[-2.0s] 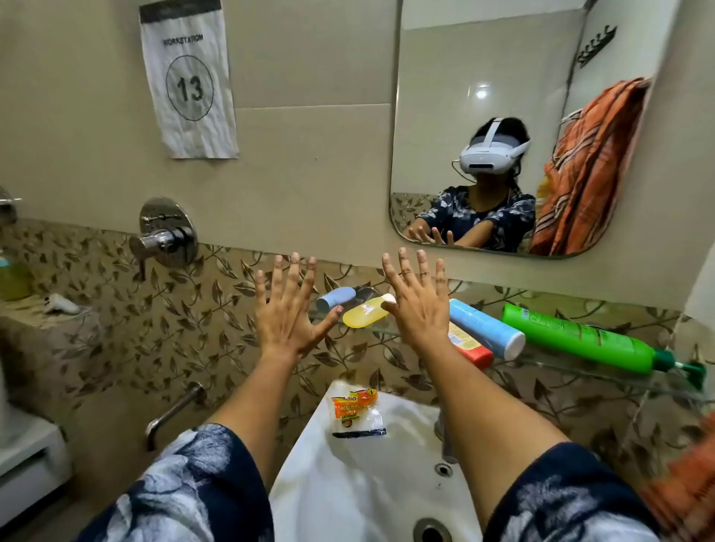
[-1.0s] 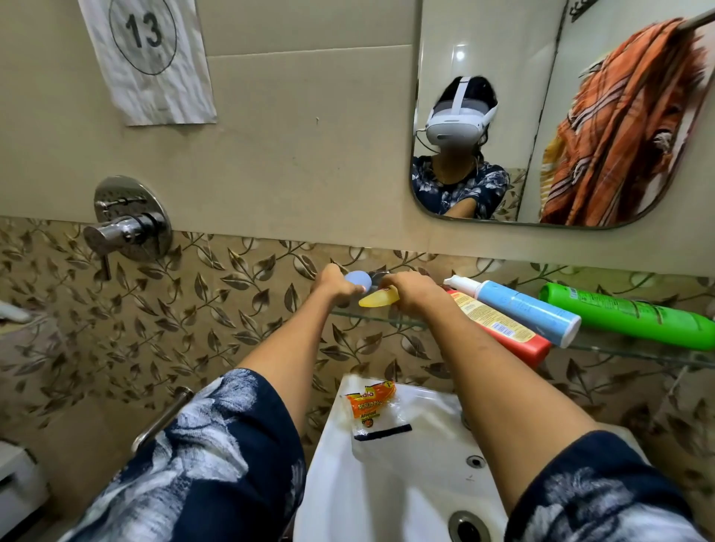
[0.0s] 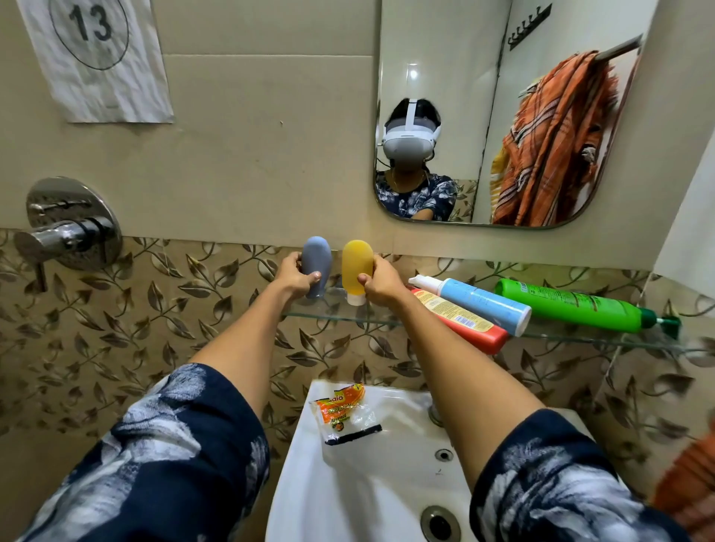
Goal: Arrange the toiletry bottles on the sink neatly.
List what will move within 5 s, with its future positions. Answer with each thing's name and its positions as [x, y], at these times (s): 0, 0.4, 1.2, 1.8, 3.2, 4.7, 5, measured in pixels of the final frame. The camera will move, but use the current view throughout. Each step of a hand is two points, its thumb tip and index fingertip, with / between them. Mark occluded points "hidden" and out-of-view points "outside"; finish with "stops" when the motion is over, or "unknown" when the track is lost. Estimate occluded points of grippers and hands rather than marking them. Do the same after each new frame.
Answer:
red shampoo bottle: [458, 321] [458, 321] [458, 321] [457, 323] [455, 269] [419, 253] [418, 252]
light blue bottle with white pump: [477, 304] [477, 304] [477, 304] [471, 301] [485, 260] [468, 260] [469, 260]
left hand: [318, 276]/[305, 260] [318, 278]/[304, 262] [334, 231]/[321, 206] [447, 295]/[394, 289] [442, 265]/[448, 285] [424, 270]/[413, 262] [419, 273]/[410, 263]
right hand: [358, 277]/[366, 260] [359, 278]/[368, 260] [462, 267]/[473, 241] [481, 310]/[490, 279] [468, 291]/[492, 266] [449, 287]/[477, 259] [450, 289]/[479, 256]

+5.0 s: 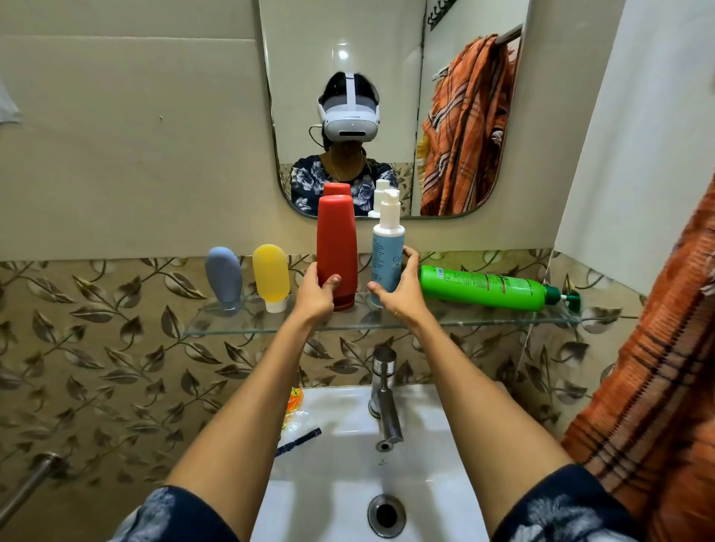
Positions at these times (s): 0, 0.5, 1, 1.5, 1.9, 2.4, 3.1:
large green pump bottle: [489, 289] [489, 289] [483, 289] [490, 287] [492, 283] [477, 239] [463, 233]
left hand: [337, 273]/[330, 262] [359, 294]/[318, 259] [443, 292]/[443, 242] [468, 304]/[465, 251] [470, 292]/[459, 270] [464, 262]/[456, 247] [443, 277]/[437, 248]
right hand: [370, 286]/[397, 250] [393, 289]/[421, 249] [490, 288]/[507, 273] [505, 290]/[529, 282] [520, 278]/[556, 288] [475, 246]/[479, 246] [468, 271]/[478, 250]

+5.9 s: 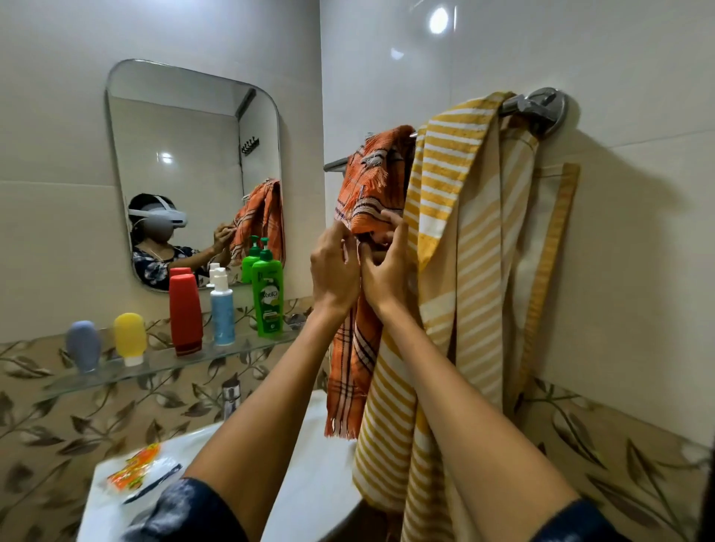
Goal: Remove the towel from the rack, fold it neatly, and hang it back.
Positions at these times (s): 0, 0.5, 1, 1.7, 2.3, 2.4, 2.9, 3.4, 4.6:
orange plaid towel: [363, 268] [342, 301] [308, 487] outside outside outside outside outside outside
left hand: [347, 235]/[349, 239] [290, 273]/[295, 276] [227, 246]/[239, 253] [228, 399]/[231, 407] [129, 532]/[137, 528] outside outside outside outside

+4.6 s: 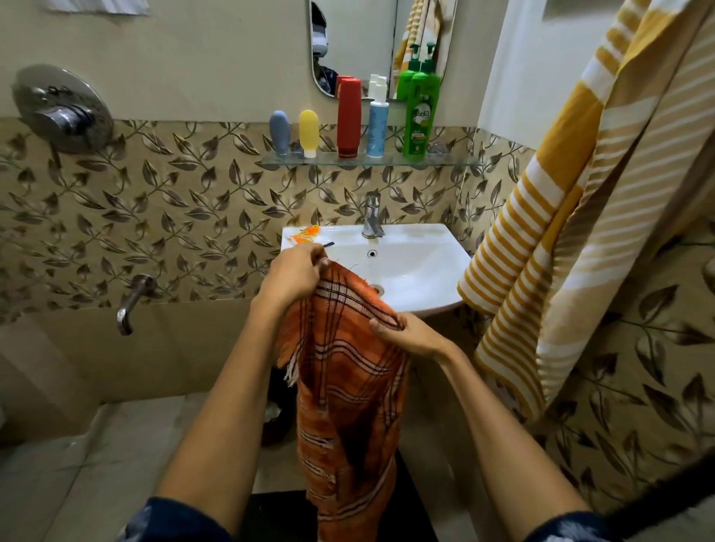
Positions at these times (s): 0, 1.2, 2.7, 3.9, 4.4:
orange plaid towel: [349, 397] [328, 401] [346, 416] [345, 420] [343, 405]
left hand: [324, 260]/[327, 261] [333, 262]/[333, 272] [354, 313]/[347, 321] [358, 330]/[364, 323] [347, 277]/[342, 294]
right hand: [365, 324]/[365, 335] [350, 305]/[350, 316] [352, 297]/[353, 319] [349, 294]/[355, 317] [359, 329]/[360, 332]

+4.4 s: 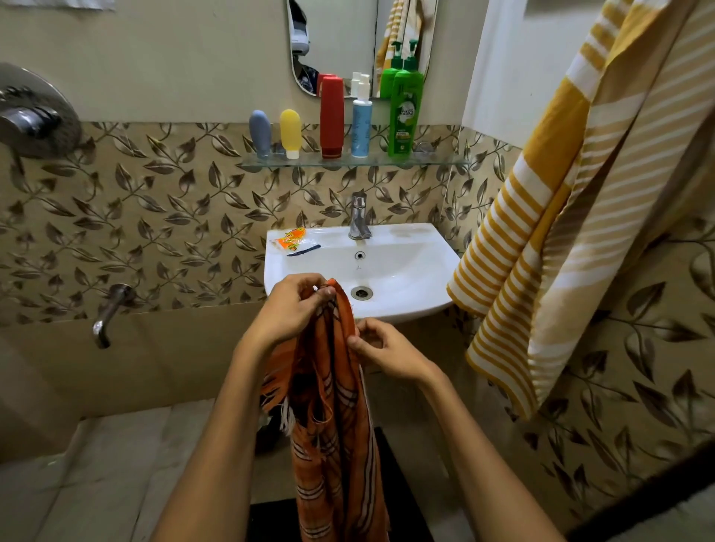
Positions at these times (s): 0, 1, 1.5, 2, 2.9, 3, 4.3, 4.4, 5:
orange plaid towel: [333, 419] [341, 438] [325, 421] [330, 437] [325, 424] [325, 437] [331, 445] [329, 445] [334, 434]
left hand: [333, 285]/[329, 303] [334, 301]/[332, 314] [315, 287]/[315, 294] [338, 323]/[341, 322] [335, 319]/[328, 281] [348, 330]/[348, 304] [336, 333]/[325, 343] [335, 330]/[325, 341] [321, 330]/[318, 306]
right hand: [348, 338]/[350, 341] [338, 320]/[339, 321] [365, 334]/[357, 339] [334, 308]/[329, 321] [353, 311]/[349, 325] [343, 312]/[341, 326] [352, 346]/[340, 335] [364, 355]/[348, 340] [363, 334]/[365, 352]

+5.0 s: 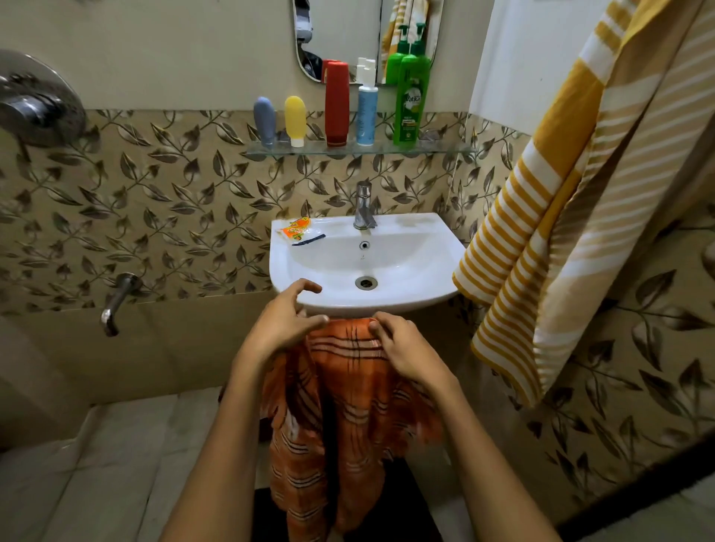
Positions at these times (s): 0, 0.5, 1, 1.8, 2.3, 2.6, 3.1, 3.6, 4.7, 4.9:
orange plaid towel: [341, 419] [350, 438] [346, 421] [335, 435] [363, 456] [357, 454] [340, 441] [370, 436] [357, 430] [363, 437]
left hand: [328, 317]/[325, 294] [350, 334]/[336, 339] [327, 317]/[311, 325] [315, 336]/[322, 327] [336, 345]/[342, 327] [333, 345]/[332, 319] [347, 330]/[348, 324] [365, 329]/[364, 325] [370, 343]/[369, 357] [382, 369]/[387, 360]
right hand: [369, 321]/[372, 339] [356, 330]/[350, 324] [385, 330]/[387, 334] [367, 324]/[359, 325] [345, 337]/[340, 334] [329, 357]/[333, 328] [355, 348]/[340, 337] [372, 302]/[356, 303] [397, 294]/[379, 295] [388, 308]/[368, 309]

